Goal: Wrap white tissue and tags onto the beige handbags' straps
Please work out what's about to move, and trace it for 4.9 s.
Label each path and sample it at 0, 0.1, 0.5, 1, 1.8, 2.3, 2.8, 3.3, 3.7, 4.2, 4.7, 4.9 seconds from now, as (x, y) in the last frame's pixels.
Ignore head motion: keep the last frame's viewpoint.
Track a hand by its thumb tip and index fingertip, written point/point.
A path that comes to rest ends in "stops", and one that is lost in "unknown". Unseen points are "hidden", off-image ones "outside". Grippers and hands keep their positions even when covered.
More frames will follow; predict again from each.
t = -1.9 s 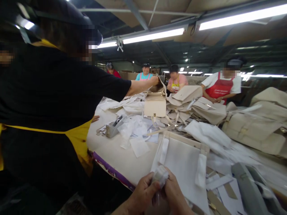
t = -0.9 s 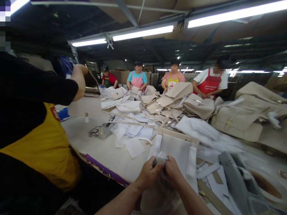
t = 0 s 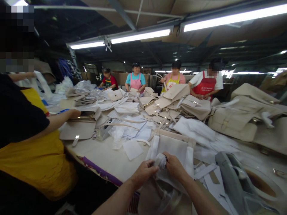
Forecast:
beige handbag with white wrapping: (168, 173) (168, 173) (168, 173) (168, 173) (168, 173) (168, 173) (170, 166) (171, 169) (174, 169) (177, 169) stops
left hand: (159, 168)/(161, 166) (158, 166)/(162, 167) (159, 164)/(162, 168) (162, 164)/(162, 165) (163, 158)/(163, 162) (165, 159)/(165, 162) (166, 158)/(164, 161) (167, 157)/(166, 159) (164, 156)/(166, 156) (166, 160)/(166, 157) (165, 157)/(164, 156) (165, 156)/(163, 155)
right hand: (166, 162)/(161, 160) (166, 162)/(161, 160) (161, 163)/(157, 160) (161, 159)/(158, 161) (162, 159)/(162, 160) (167, 161)/(162, 158) (156, 144)/(159, 148) (160, 131)/(159, 134) (166, 161)/(166, 155) (166, 162)/(166, 156) (200, 174)/(196, 168) (221, 178)/(218, 176)

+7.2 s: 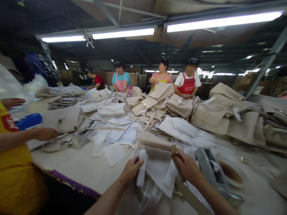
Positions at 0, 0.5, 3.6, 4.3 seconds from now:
beige handbag with white wrapping: (154, 176) (153, 172) (156, 156) (157, 162)
brown cardboard strip: (178, 164) (153, 163) hidden hidden
left hand: (144, 160)/(145, 160) (142, 161)/(145, 160) (143, 166)/(138, 160) (142, 166)/(135, 160)
right hand: (175, 155)/(173, 159) (159, 166)/(160, 172) (146, 161)/(141, 163) (145, 161)/(142, 161)

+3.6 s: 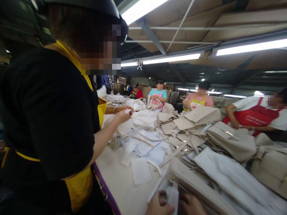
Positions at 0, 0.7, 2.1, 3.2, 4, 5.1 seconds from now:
beige handbag with white wrapping: (193, 200) (195, 212) hidden outside outside (193, 214)
right hand: (178, 200)/(171, 199) (178, 200)/(172, 196) (166, 188)/(161, 182) (183, 202)/(178, 201) (193, 209)/(182, 202) outside/(182, 214)

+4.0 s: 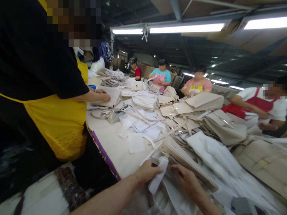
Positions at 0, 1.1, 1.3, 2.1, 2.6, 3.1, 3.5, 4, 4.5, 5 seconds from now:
beige handbag with white wrapping: (177, 182) (177, 179) (176, 179) (176, 177) (175, 176) (176, 175) (176, 178) (176, 177) (175, 187) (173, 185)
left hand: (163, 171)/(164, 166) (163, 171)/(165, 168) (162, 170)/(163, 169) (162, 172)/(164, 169) (162, 170)/(163, 167) (162, 171)/(163, 168) (164, 169)/(162, 168) (165, 168)/(165, 167) (164, 169)/(167, 168) (167, 166)/(166, 165)
right hand: (177, 176)/(169, 170) (171, 179)/(168, 178) (174, 176)/(167, 174) (166, 165)/(164, 168) (165, 163)/(158, 160) (163, 160)/(158, 160) (167, 167)/(166, 171) (171, 169)/(163, 167) (211, 187)/(202, 179) outside

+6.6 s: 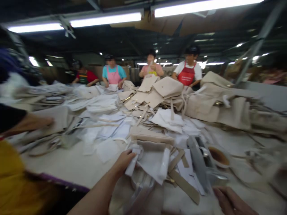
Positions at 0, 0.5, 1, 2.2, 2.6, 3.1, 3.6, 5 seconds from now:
beige handbag with white wrapping: (146, 170) (147, 170) (148, 169) (147, 170) (145, 168) (147, 157) (142, 174) (146, 171)
tissue-wrapped bag strap: (140, 192) (140, 192) (140, 192) (140, 192) (140, 192) (140, 192) (140, 192) outside
left hand: (136, 154)/(138, 153) (135, 155)/(138, 153) (135, 154)/(138, 152) (136, 150)/(137, 154) (133, 150)/(135, 154) (132, 150)/(132, 154) (119, 155)/(121, 151) unknown
right hand: (217, 193)/(216, 195) (138, 152)/(141, 157) (136, 151)/(140, 156) (143, 153)/(139, 147) (140, 151)/(136, 146) (136, 152)/(129, 148) (130, 148)/(128, 148) (144, 198)/(136, 185)

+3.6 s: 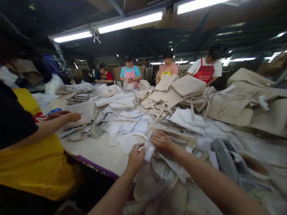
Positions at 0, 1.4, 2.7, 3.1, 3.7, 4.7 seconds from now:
tissue-wrapped bag strap: (161, 191) outside outside (149, 207) (151, 206) (149, 204)
right hand: (153, 143)/(151, 143) (169, 192)/(161, 179) unknown

